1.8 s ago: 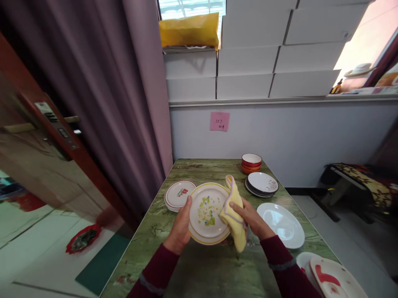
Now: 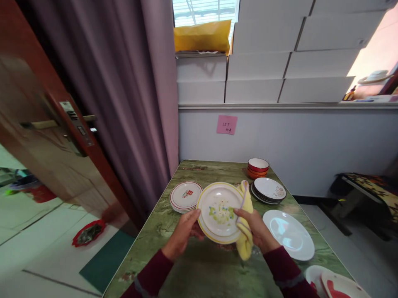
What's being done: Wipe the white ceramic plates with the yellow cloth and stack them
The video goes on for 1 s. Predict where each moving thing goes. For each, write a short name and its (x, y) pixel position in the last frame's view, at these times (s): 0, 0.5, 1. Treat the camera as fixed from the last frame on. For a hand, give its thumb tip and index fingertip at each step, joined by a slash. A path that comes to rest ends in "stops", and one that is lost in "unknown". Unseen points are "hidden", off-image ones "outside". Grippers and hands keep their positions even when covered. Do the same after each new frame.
yellow cloth: (245, 220) (242, 240) (241, 249)
yellow-rimmed floral plate: (221, 213) (194, 211) (183, 193)
left hand: (203, 212)/(207, 217) (182, 215)/(182, 222) (176, 199)/(178, 199)
right hand: (234, 211)/(232, 205) (242, 221)/(232, 226) (248, 242)/(231, 245)

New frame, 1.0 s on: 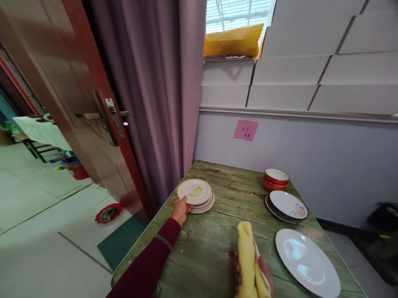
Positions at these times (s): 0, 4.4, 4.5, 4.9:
yellow cloth: (249, 262) hidden hidden (256, 268)
plain white plate: (307, 262) (225, 215) (228, 221) (225, 217)
left hand: (187, 196)/(189, 197) (209, 206)/(215, 206) (212, 215)/(218, 214) (209, 216)/(218, 213)

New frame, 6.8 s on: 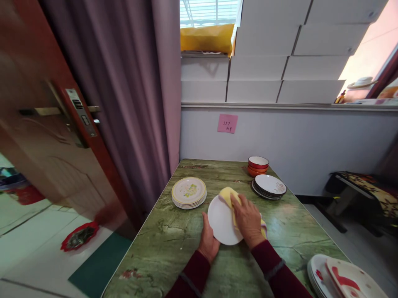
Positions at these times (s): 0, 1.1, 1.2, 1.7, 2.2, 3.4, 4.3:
yellow cloth: (233, 204) (247, 212) (250, 211) (262, 209) (255, 212) (254, 190) (217, 204)
plain white plate: (226, 219) (212, 214) (217, 216) (222, 217) (228, 218) (231, 218) (220, 192)
left hand: (206, 212)/(220, 206) (202, 210)/(204, 205) (206, 211)/(207, 206) (214, 212)/(211, 206) (220, 209)/(217, 203) (215, 199)/(216, 197) (205, 184)/(218, 185)
right hand: (236, 208)/(230, 197) (253, 200)/(251, 200) (255, 200)/(253, 201) (266, 207)/(255, 203) (246, 222)/(239, 211) (244, 201)/(248, 193) (220, 208)/(215, 195)

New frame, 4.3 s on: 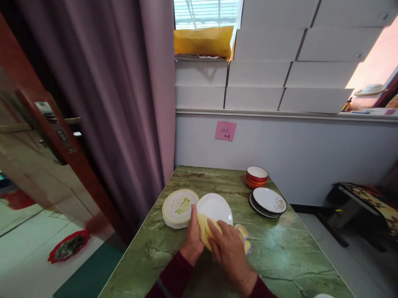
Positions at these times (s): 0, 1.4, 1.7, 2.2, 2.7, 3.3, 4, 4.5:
yellow cloth: (210, 230) (251, 222) (252, 222) (257, 211) (263, 226) (232, 235) (235, 242) (236, 222)
plain white plate: (214, 215) (209, 234) (209, 232) (215, 234) (217, 230) (217, 225) (225, 249) (220, 221)
left hand: (198, 205)/(212, 206) (187, 218)/(201, 211) (184, 214)/(200, 205) (193, 216)/(207, 208) (194, 211)/(209, 204) (208, 213)/(213, 204) (213, 229)/(216, 227) (211, 205)/(212, 206)
right hand: (214, 235)/(208, 219) (256, 208)/(256, 211) (262, 208)/(260, 209) (260, 207)/(255, 204) (271, 214)/(256, 215) (232, 224)/(232, 214) (235, 239)/(233, 231) (236, 216)/(234, 206)

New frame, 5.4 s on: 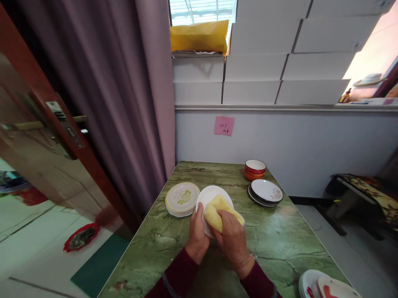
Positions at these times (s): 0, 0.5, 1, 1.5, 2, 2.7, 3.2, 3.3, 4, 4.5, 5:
yellow cloth: (219, 214) (225, 224) (207, 211) (215, 216) (223, 208) (242, 212) (242, 216) (239, 214) (232, 211) (237, 208) (238, 206)
plain white plate: (214, 210) (218, 217) (215, 208) (209, 206) (206, 206) (209, 214) (211, 217) (211, 218) (214, 200) (222, 223) (218, 204)
left hand: (202, 203)/(205, 198) (207, 205)/(208, 200) (197, 200)/(209, 200) (188, 196)/(207, 192) (186, 198)/(200, 191) (186, 201)/(200, 197) (190, 202)/(201, 199) (191, 203)/(204, 198) (200, 195)/(209, 191) (214, 209)/(216, 208) (204, 190)/(206, 190)
right hand: (213, 223)/(215, 212) (222, 210)/(225, 209) (210, 224)/(206, 213) (218, 227)/(210, 216) (228, 220)/(220, 208) (244, 203)/(240, 202) (249, 205)/(242, 196) (245, 206)/(242, 196) (228, 203)/(224, 199) (232, 210)/(232, 206) (234, 199)/(235, 197)

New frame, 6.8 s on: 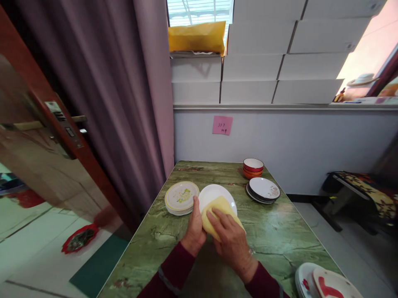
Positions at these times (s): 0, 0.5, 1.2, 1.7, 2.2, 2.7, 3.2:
yellow cloth: (218, 216) (219, 216) (242, 204) (229, 203) (235, 209) (239, 214) (234, 203)
plain white plate: (217, 210) (209, 205) (210, 213) (209, 215) (213, 213) (220, 209) (224, 225)
left hand: (198, 197)/(212, 196) (189, 195)/(202, 192) (199, 203)/(199, 198) (202, 204)/(204, 198) (203, 197)/(205, 194) (208, 211)/(210, 205) (213, 204)/(221, 203)
right hand: (218, 232)/(207, 213) (222, 232)/(209, 216) (244, 197)/(247, 192) (243, 207)/(235, 204) (231, 209)/(229, 200) (234, 211)/(231, 205) (235, 209)/(228, 198)

